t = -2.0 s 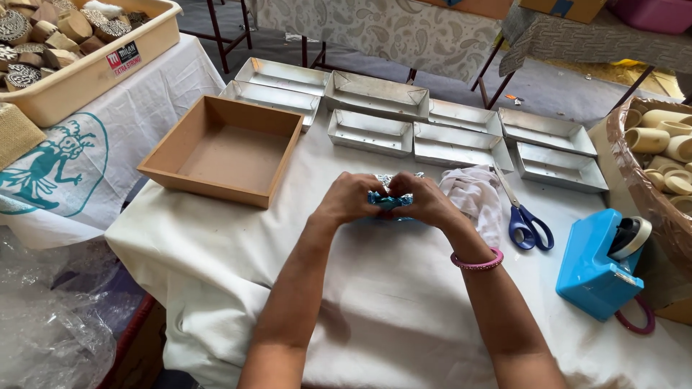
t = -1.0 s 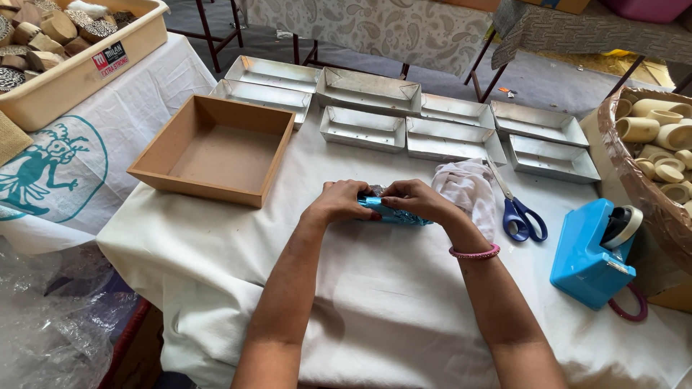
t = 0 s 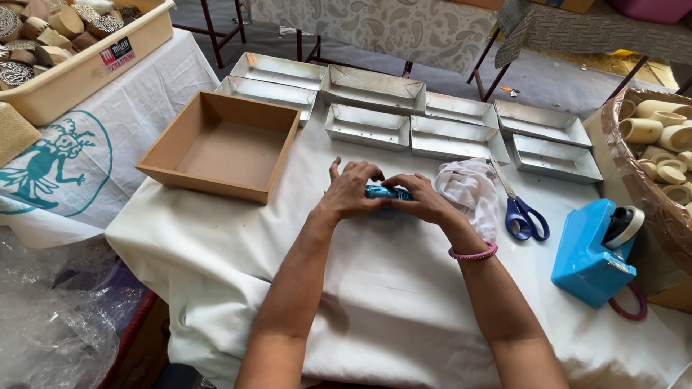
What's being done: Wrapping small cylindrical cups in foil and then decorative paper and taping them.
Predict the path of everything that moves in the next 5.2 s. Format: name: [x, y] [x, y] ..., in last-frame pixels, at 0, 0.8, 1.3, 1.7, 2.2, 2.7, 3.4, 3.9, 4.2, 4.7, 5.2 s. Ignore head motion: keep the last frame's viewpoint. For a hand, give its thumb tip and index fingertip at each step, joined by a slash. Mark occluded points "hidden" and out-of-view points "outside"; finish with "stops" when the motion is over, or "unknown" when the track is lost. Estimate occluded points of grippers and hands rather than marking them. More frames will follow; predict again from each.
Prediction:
left hand: [388, 201]/[379, 177] [378, 191]/[373, 178] [366, 191]/[368, 173] [363, 200]/[366, 176] [372, 194]/[370, 176] [366, 197]/[376, 157] [371, 200]/[373, 181] [373, 206]/[372, 181] [378, 195]/[371, 178] [376, 195]/[368, 187] [379, 197]/[379, 186]
right hand: [389, 205]/[386, 187] [378, 208]/[379, 179] [379, 199]/[378, 171] [380, 197]/[380, 176] [369, 186]/[373, 178] [366, 196]/[369, 187] [439, 162]/[451, 152] [384, 200]/[395, 160] [393, 182]/[408, 171] [383, 192]/[389, 186] [392, 178]/[398, 156]

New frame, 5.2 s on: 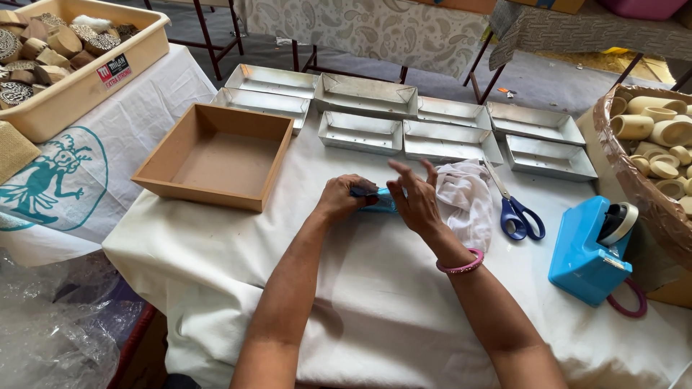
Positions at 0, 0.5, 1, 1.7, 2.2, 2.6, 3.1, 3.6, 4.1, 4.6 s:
blue foil-wrapped cup bundle: [376, 201] [380, 201] [379, 197] [384, 198] [381, 198] [377, 194] [386, 189] [377, 191] [375, 194] [382, 197]
left hand: [376, 201]/[375, 191] [374, 202]/[371, 172] [369, 202]/[363, 193] [376, 200]/[373, 188] [375, 201]/[372, 189] stops
right hand: [388, 183]/[393, 161] [364, 210]/[368, 194] [367, 201]/[372, 185] [412, 171]/[412, 167] [386, 202]/[391, 174] [390, 186]/[395, 184] [423, 167]/[439, 150] [378, 197]/[384, 191] [382, 192]/[384, 186] [390, 198]/[404, 163]

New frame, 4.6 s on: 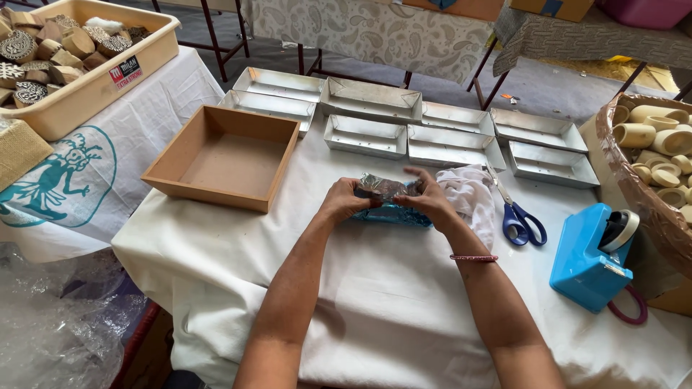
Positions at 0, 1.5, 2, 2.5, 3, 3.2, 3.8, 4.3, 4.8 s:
left hand: [380, 206]/[371, 196] [378, 202]/[373, 192] [373, 198]/[372, 193] [385, 200]/[376, 174] [379, 204]/[382, 194] [378, 203]/[382, 193] [380, 201]/[372, 196] stops
right hand: [393, 203]/[408, 168] [390, 205]/[387, 197] [386, 215]/[391, 203] [389, 212]/[391, 201] [391, 207]/[389, 196] [399, 199]/[393, 195] [380, 216]/[377, 183] [380, 214]/[380, 191] [382, 211]/[378, 196]

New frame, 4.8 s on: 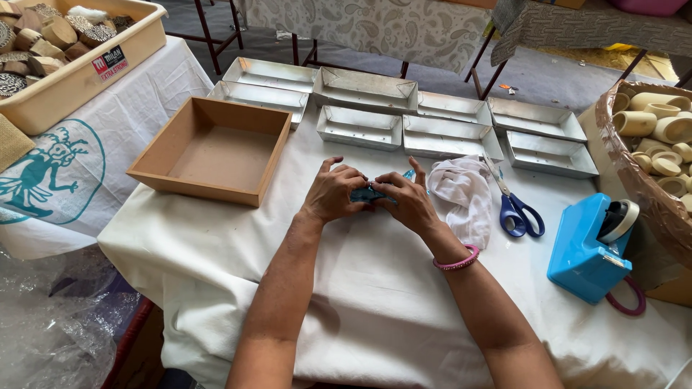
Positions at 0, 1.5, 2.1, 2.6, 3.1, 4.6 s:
blue foil-wrapped cup bundle: [371, 192] [372, 185] [369, 183] [368, 185] [363, 186] [363, 169]
left hand: [369, 200]/[364, 187] [368, 199]/[368, 181] [362, 196]/[363, 180] [360, 199]/[360, 181] [359, 197]/[361, 179] [365, 182]/[370, 173]
right hand: [375, 202]/[371, 186] [626, 256]/[622, 261] [616, 256]/[617, 257] [528, 263]/[535, 263] [372, 171]/[372, 164] [369, 193]/[382, 168]

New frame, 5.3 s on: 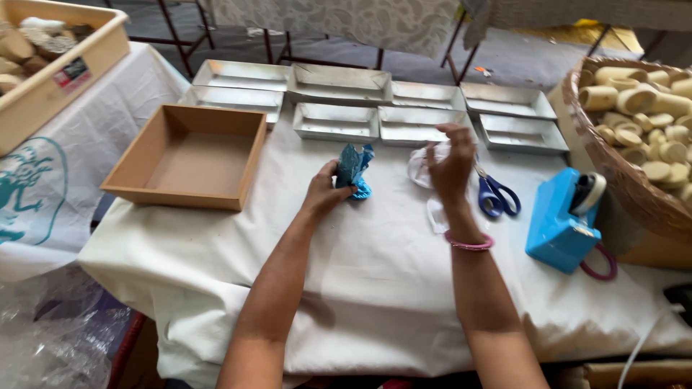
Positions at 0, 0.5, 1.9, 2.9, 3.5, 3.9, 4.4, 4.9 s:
blue foil-wrapped cup bundle: [353, 172] [349, 170] [304, 143] [351, 182] [314, 149] [301, 142] [310, 147] [311, 147]
blue-handled scissors: [486, 182] [491, 186] [374, 201] [419, 190] [399, 186] [366, 199] stops
left hand: [355, 190]/[351, 166] [347, 176]/[338, 160] [306, 150]/[301, 125] [352, 186]/[362, 169] [329, 162]/[313, 133] [307, 150]/[297, 126] [313, 151]/[309, 134] [315, 151]/[313, 134]
right hand: [434, 143]/[439, 127] [493, 205]/[511, 205] [369, 224]/[369, 215] [397, 194]/[411, 187] [402, 189]/[386, 200] [378, 211]/[372, 232] stops

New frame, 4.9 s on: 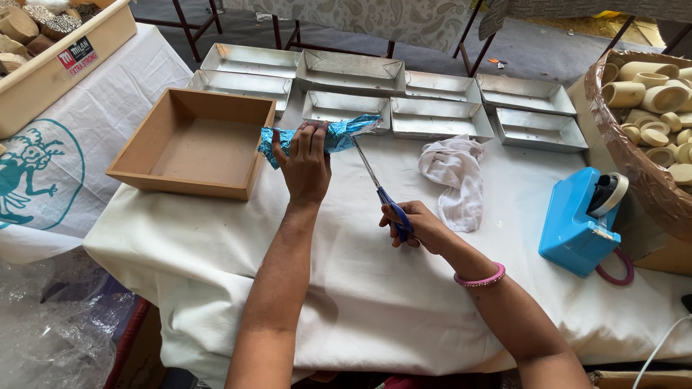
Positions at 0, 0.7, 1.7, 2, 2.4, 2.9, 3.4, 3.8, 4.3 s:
left hand: [325, 142]/[324, 124] [331, 151]/[315, 123] [334, 154]/[321, 127] [330, 152]/[313, 122] [332, 153]/[319, 125] [329, 151]/[315, 122] stops

